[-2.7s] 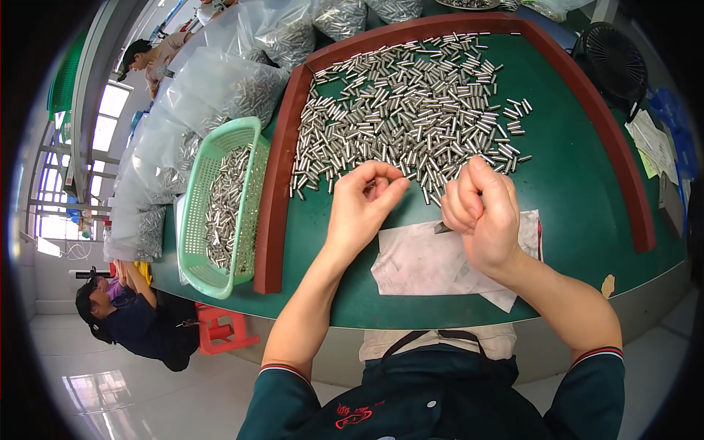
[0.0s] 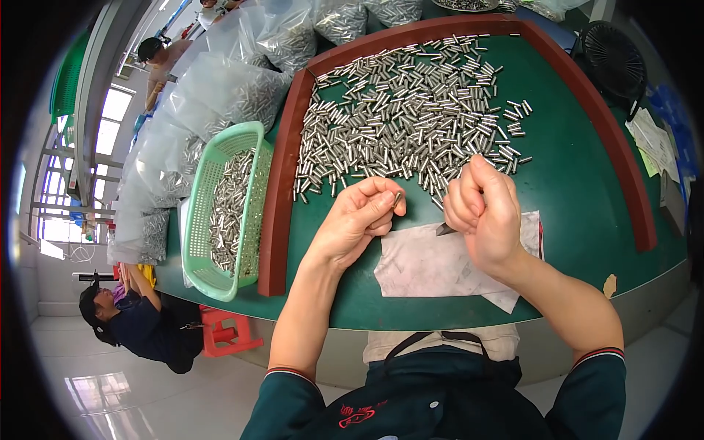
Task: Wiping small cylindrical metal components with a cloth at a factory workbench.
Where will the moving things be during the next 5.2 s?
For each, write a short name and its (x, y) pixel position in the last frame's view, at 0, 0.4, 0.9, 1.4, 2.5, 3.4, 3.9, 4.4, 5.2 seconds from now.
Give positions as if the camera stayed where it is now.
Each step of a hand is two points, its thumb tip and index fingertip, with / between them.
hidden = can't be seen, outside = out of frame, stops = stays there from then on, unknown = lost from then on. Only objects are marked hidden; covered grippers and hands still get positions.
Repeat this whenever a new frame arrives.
small steel pin: (397, 199) (425, 231) (428, 236) (428, 237) (403, 206) hidden hidden hidden hidden
small steel pin: hidden hidden hidden hidden hidden (392, 175) (392, 190) (427, 233) (428, 236)
left hand: (387, 193)/(396, 194) (418, 234)/(415, 229) (419, 241)/(411, 239) (418, 241)/(410, 239) (397, 209)/(404, 205) (390, 185)/(384, 178) (382, 188)/(388, 196) (414, 237)/(410, 233) (415, 241)/(410, 238)
right hand: (474, 160)/(480, 208) (475, 156)/(482, 207) (477, 166)/(482, 221) (477, 167)/(481, 225) (472, 170)/(484, 221) (470, 164)/(481, 217) (473, 163)/(481, 214) (471, 162)/(479, 213) (468, 173)/(479, 223)

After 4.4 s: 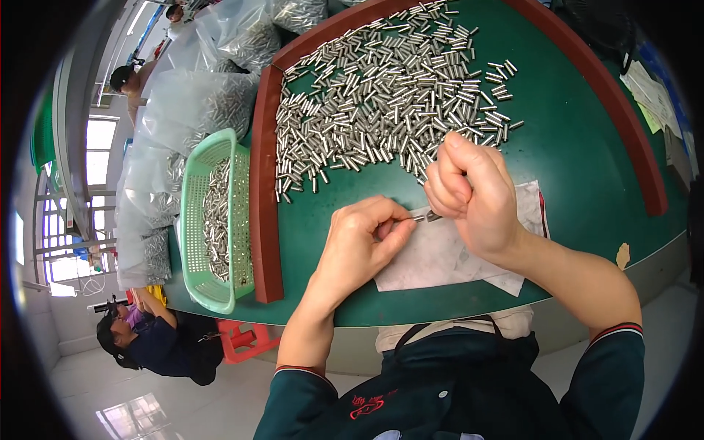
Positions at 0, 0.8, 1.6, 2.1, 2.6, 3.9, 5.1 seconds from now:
small steel pin: (418, 218) (420, 221) (372, 186) hidden hidden hidden hidden
small steel pin: hidden hidden hidden hidden (374, 156) (376, 179) hidden
left hand: (404, 224)/(400, 221) (407, 228)/(401, 226) (362, 183)/(379, 176) (358, 166)/(363, 174) (370, 166)/(361, 164) (365, 178)/(377, 174) unknown

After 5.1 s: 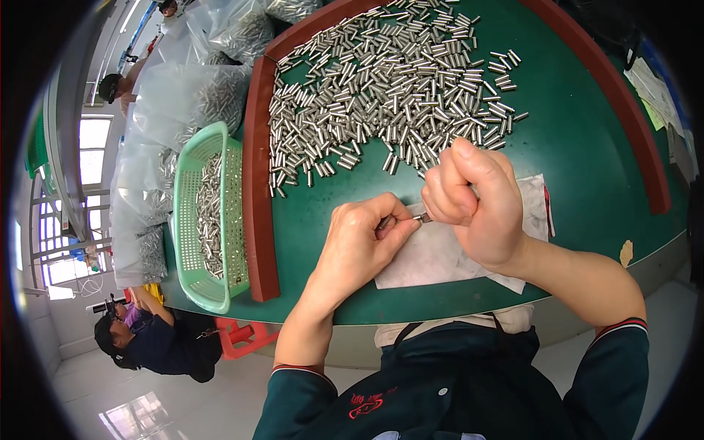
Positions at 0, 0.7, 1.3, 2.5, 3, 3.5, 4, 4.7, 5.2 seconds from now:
small steel pin: hidden (416, 216) (383, 188) hidden hidden hidden hidden hidden hidden
small bunch of steel pins: hidden hidden hidden hidden hidden (393, 180) (382, 186) (377, 181) (375, 174)

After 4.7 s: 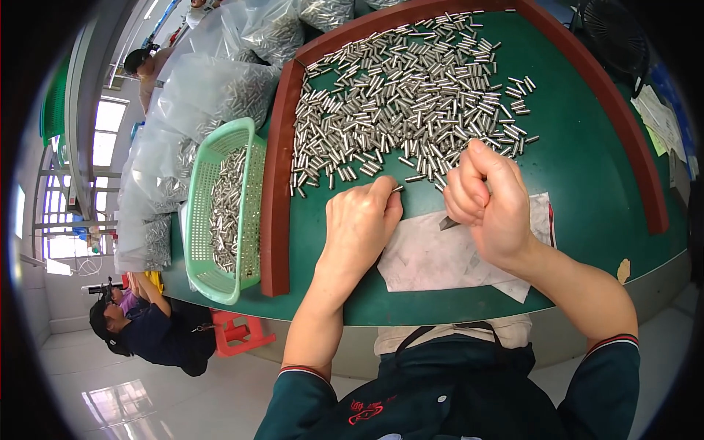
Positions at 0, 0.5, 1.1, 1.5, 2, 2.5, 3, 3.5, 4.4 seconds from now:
small bunch of steel pins: (396, 190) (396, 183) (422, 222) (422, 225) (423, 224) (424, 227) (426, 225) stops
left hand: (389, 196)/(387, 189) (395, 191)/(393, 183) (413, 230)/(409, 222) (413, 232)/(408, 228) (416, 232)/(407, 227) (415, 235)/(408, 228) (417, 233)/(415, 222) (418, 235)/(417, 226) (419, 235)/(417, 229)

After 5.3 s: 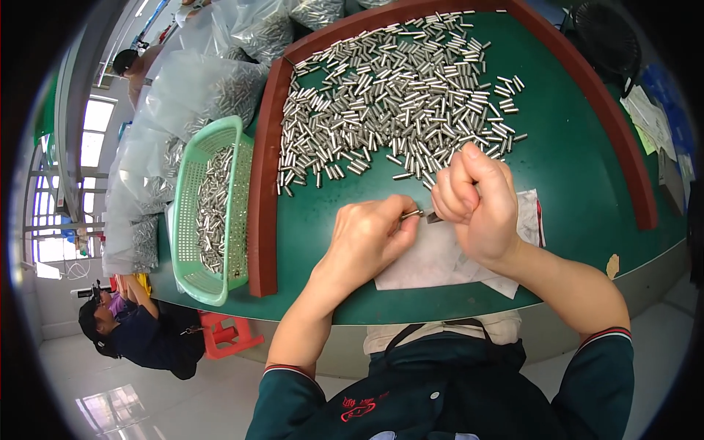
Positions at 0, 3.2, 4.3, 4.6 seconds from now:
small steel pin: hidden (385, 176) (419, 228) (421, 228)
left hand: (402, 216)/(401, 212) (381, 181)/(381, 174) (411, 235)/(401, 230) (411, 232)/(402, 231)

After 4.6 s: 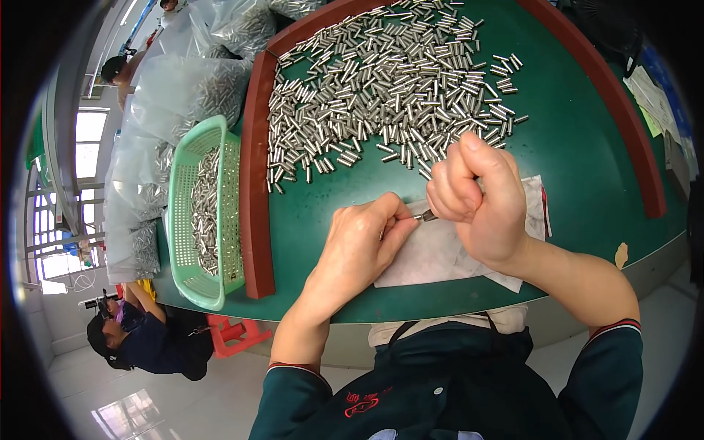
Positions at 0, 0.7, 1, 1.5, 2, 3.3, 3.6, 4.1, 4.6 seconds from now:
small steel pin: (418, 218) (411, 215) (413, 213) (370, 180) hidden hidden hidden hidden hidden
small steel pin: hidden hidden hidden hidden hidden (372, 168) (365, 175) (378, 183) (367, 175)
left hand: (407, 223)/(397, 222) (409, 222)/(396, 223) (404, 218)/(393, 219) (355, 173)/(367, 188) (186, 184)/(195, 175) (360, 174)/(358, 165) (355, 183)/(351, 171) (370, 186)/(369, 181) (358, 174)/(371, 170)

